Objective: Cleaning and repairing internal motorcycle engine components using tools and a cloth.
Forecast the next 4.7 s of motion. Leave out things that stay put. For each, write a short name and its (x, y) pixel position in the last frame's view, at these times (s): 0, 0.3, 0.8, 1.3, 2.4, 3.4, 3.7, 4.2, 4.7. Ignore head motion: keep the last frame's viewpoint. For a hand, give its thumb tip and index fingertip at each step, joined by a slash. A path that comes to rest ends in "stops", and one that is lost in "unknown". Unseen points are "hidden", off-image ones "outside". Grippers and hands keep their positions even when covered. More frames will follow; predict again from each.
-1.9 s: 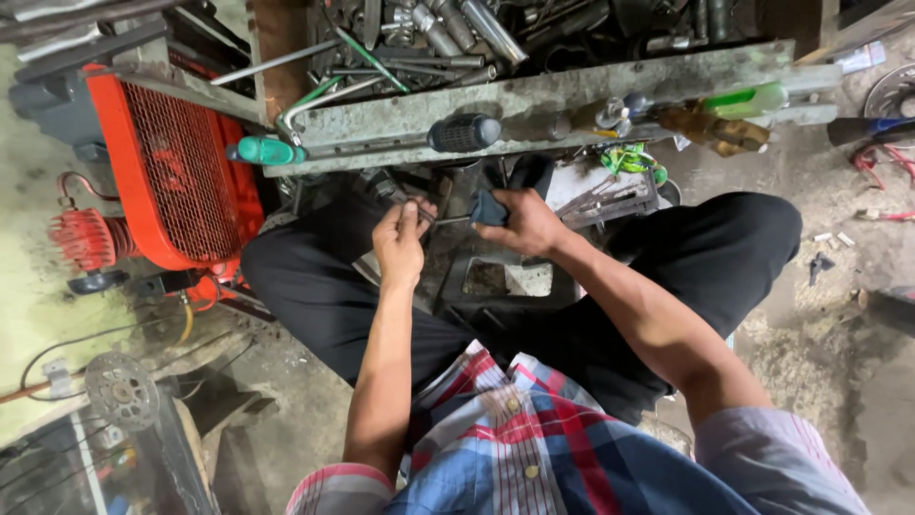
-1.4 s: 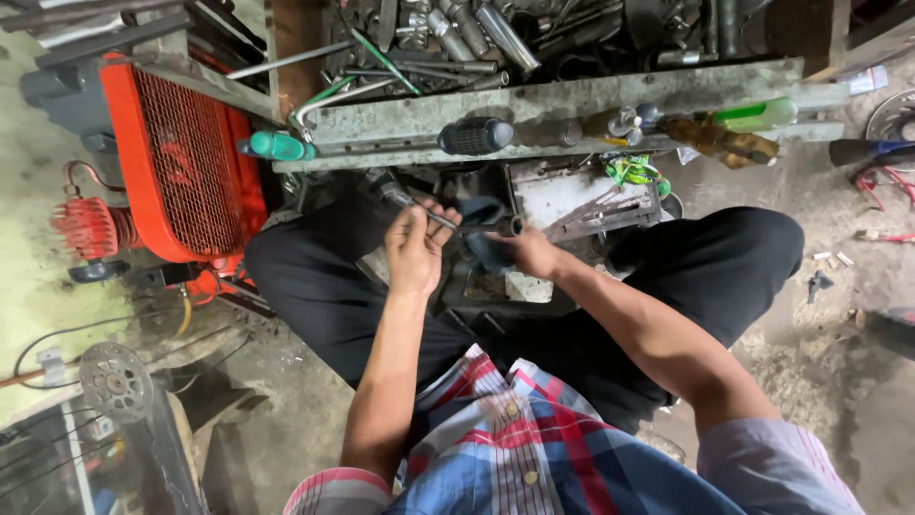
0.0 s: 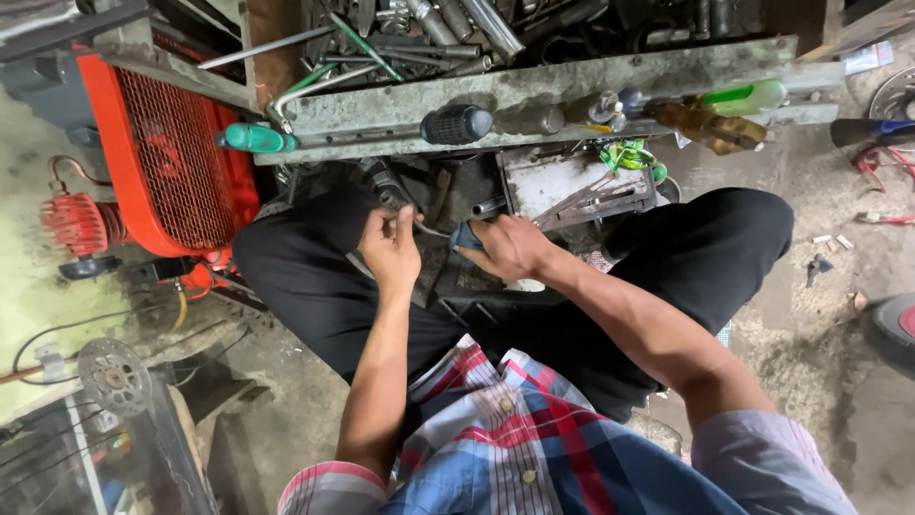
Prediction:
Y-shaped metal socket wrench: (422, 227) (436, 226) (431, 220) (431, 226) (400, 228) (477, 230) (470, 229) (452, 235) (439, 221)
dark blue cloth: (466, 239) (476, 241) (476, 216) (496, 198) (499, 223) (504, 224) (496, 246) (495, 250) (469, 245)
left hand: (410, 207)/(407, 215) (433, 208)/(433, 214) (411, 203)/(416, 211) (427, 222)/(430, 219) (431, 223)/(432, 224) (478, 224)/(467, 217) (478, 219)/(466, 207) (467, 226)/(459, 217) (447, 210)/(444, 206)
right hand: (465, 251)/(479, 234) (468, 248)/(484, 240) (478, 235)/(479, 230) (488, 211)/(492, 209) (499, 191)/(484, 201) (503, 241)/(499, 228) (508, 260)/(499, 235) (504, 247)/(508, 233) (468, 252)/(480, 238)

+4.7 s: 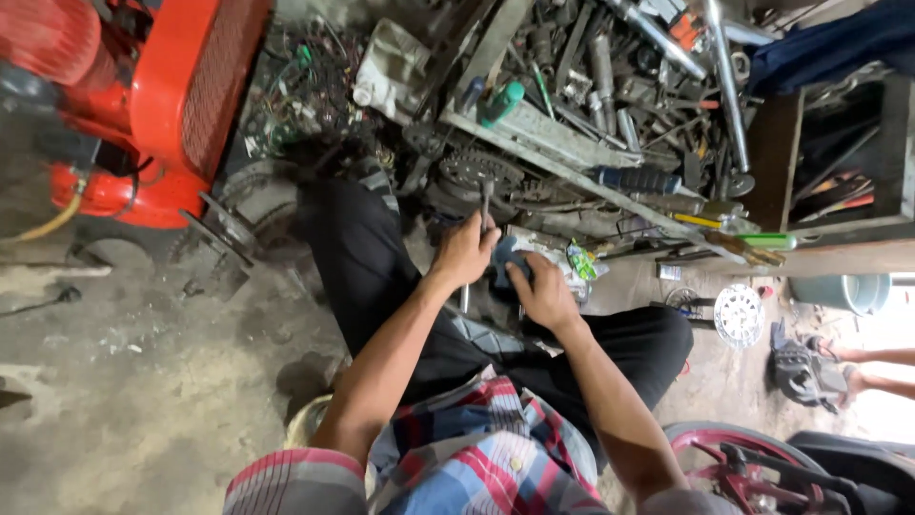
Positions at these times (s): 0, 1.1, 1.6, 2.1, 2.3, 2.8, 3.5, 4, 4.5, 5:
Y-shaped metal socket wrench: (479, 236) (447, 233) (452, 247) (435, 268) (444, 275) (439, 259) (453, 271) (454, 264) (469, 262) (474, 270)
dark blue cloth: (509, 265) (486, 278) (473, 265) (454, 242) (477, 243) (460, 281) (452, 293) (452, 288) (461, 289) (473, 294)
left hand: (497, 230)/(488, 226) (456, 234)/(462, 220) (462, 251)/(459, 220) (431, 289)/(423, 276) (439, 293)/(430, 280) (436, 276)/(425, 269) (453, 282)/(447, 269) (451, 280)/(445, 267) (461, 287)/(456, 276) (503, 285)/(496, 266)
right hand: (510, 269)/(517, 264) (508, 272)/(503, 257) (471, 269)/(478, 249) (463, 245)/(463, 238) (489, 234)/(478, 227) (471, 267)/(462, 261) (464, 295)/(448, 266) (465, 288)/(456, 274) (469, 288)/(460, 283) (469, 292)/(468, 280)

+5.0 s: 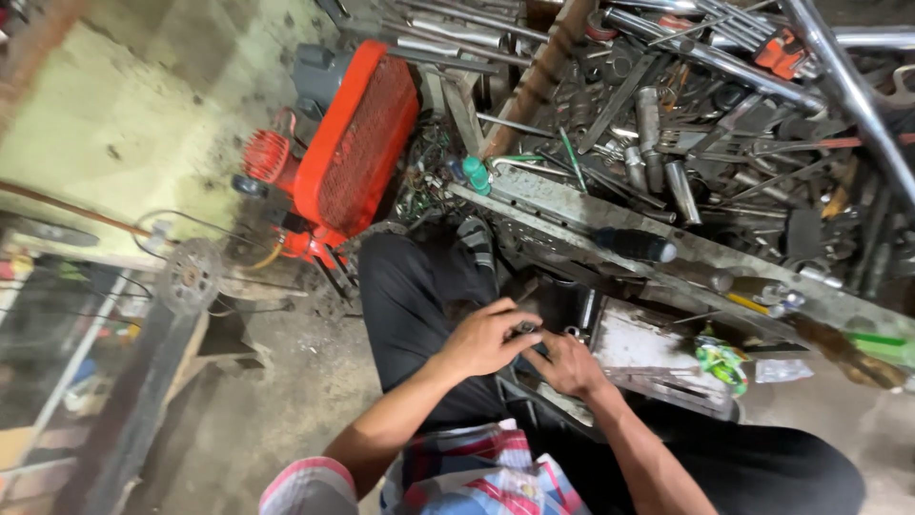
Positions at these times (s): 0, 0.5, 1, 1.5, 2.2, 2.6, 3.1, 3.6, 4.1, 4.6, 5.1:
Y-shaped metal socket wrench: (525, 329) (533, 330) (509, 342) (504, 353) (504, 321) (515, 317) (492, 325) (497, 313) (505, 320) (453, 32) outside
dark blue cloth: (535, 355) (530, 353) (521, 374) (523, 352) (521, 341) (527, 333) (526, 342) (531, 337) (536, 351) stops
left hand: (535, 345)/(536, 326) (536, 333)/(535, 320) (532, 339)/(517, 341) (528, 359)/(513, 360) (503, 341)/(490, 328) (506, 336)/(492, 341) (486, 330)/(474, 333) (491, 324)/(477, 326) (498, 328)/(482, 328) (450, 73)/(440, 57) outside
right hand: (527, 351)/(533, 341) (520, 357)/(524, 350) (527, 365)/(521, 365) (526, 340)/(510, 335) (528, 345)/(520, 338) (537, 335)/(525, 327) (538, 340)/(529, 328) (539, 337)/(535, 318) (542, 335)/(542, 325) (539, 345)/(543, 338) (538, 348)/(544, 338)

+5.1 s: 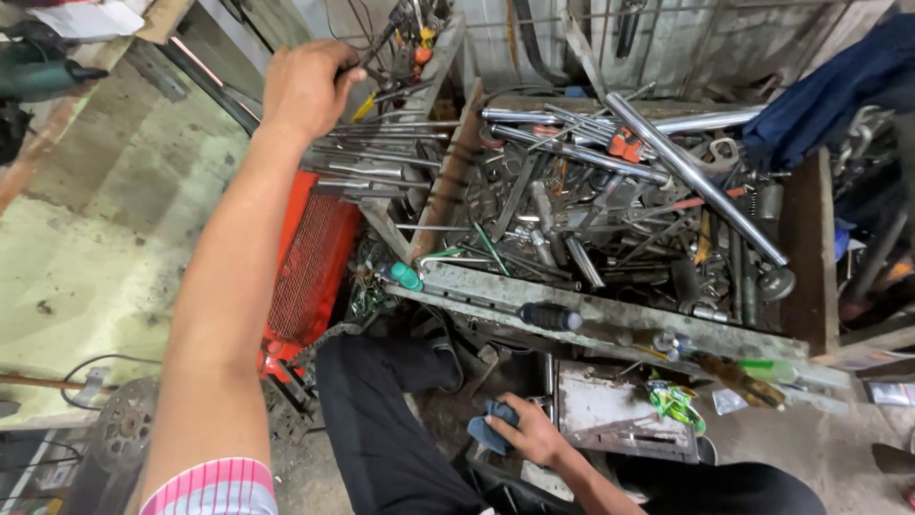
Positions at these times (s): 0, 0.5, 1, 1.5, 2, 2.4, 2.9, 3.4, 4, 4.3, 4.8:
Y-shaped metal socket wrench: (366, 60) (374, 68) (396, 97) (389, 83) (390, 88) (392, 90) (396, 88) (403, 86) (383, 79) (384, 75) (336, 7)
left hand: (362, 72)/(353, 63) (375, 74)/(369, 63) (390, 105)/(389, 98) (378, 96)/(382, 90) (382, 102)/(366, 84) (380, 103)/(371, 86) (373, 94)/(375, 87) (378, 88)/(380, 80) (357, 83)/(357, 81) (353, 86)/(362, 78) (342, 15)/(344, 5)
right hand: (490, 422)/(495, 409) (490, 419)/(495, 411) (490, 416)/(496, 413) (493, 419)/(498, 414) (494, 419)/(497, 410) (501, 418)/(505, 406) (500, 416)/(507, 406) stops

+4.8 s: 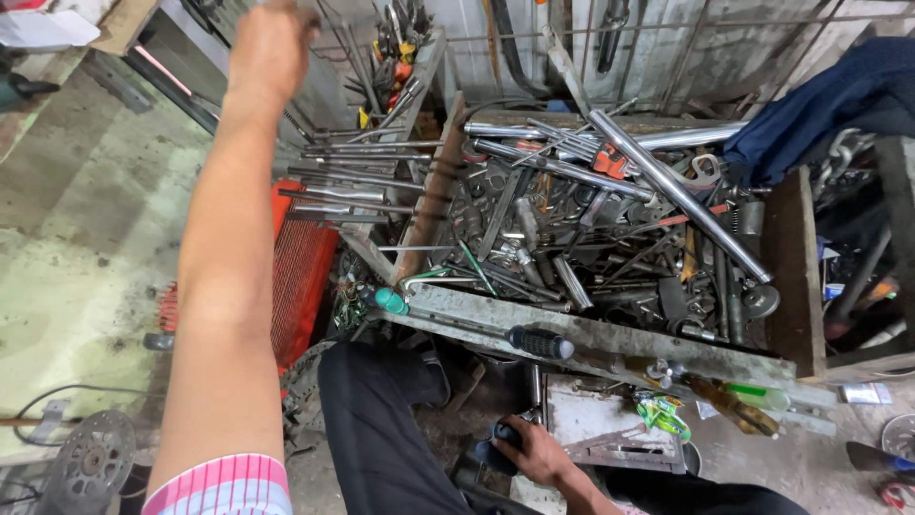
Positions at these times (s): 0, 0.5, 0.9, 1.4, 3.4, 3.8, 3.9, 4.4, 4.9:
dark blue cloth: (497, 445) (499, 445) (500, 447) (501, 452) (517, 492) (505, 493) (509, 499) (535, 447) (423, 121)
T-handle metal wrench: (353, 54) (353, 54) (384, 18) (409, 29) hidden hidden hidden hidden (390, 46)
left hand: (312, 31)/(313, 21) (292, 7)/outside (366, 13)/outside (375, 16)/outside unknown
right hand: (496, 441)/(502, 431) (498, 441)/(505, 430) (499, 442)/(508, 430) (500, 450)/(509, 435) (513, 476)/(525, 461) (501, 485)/(511, 473) (498, 481)/(507, 471) (523, 417)/(533, 414) (404, 97)/(408, 51)

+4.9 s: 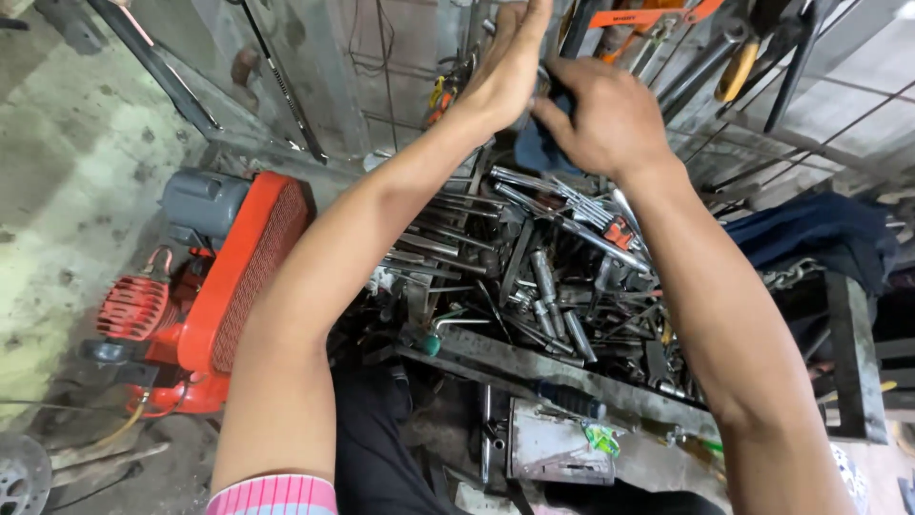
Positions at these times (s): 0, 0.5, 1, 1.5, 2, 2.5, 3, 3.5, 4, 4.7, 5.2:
dark blue cloth: (545, 136) (555, 109) (527, 121) (572, 130) (594, 157) (585, 147) (605, 188) (595, 200) (574, 195) (577, 173) (541, 185)
T-handle metal wrench: (512, 43) (521, 54) (506, 70) (523, 90) (533, 109) (538, 98) (550, 127) (544, 143) (523, 132) (535, 116) (512, 142)
left hand: outside (496, 76)/(484, 31) (453, 156)/(446, 160) (454, 146)/(449, 152) (464, 144)/(455, 122) (462, 136)/(457, 127) (461, 136)/(460, 124) (455, 135)/(459, 125) (456, 130)/(461, 113) (468, 153)/(450, 111) (438, 146)/(435, 125)
right hand: (536, 108)/(552, 62) (549, 44)/(561, 37) (521, 49)/(532, 44) (568, 64)/(574, 52) (583, 97)/(588, 80) (580, 81)/(587, 78) (603, 124)/(607, 114) (593, 148)/(598, 137) (569, 132)/(577, 120) (588, 96)/(593, 100) (532, 130)/(537, 117)

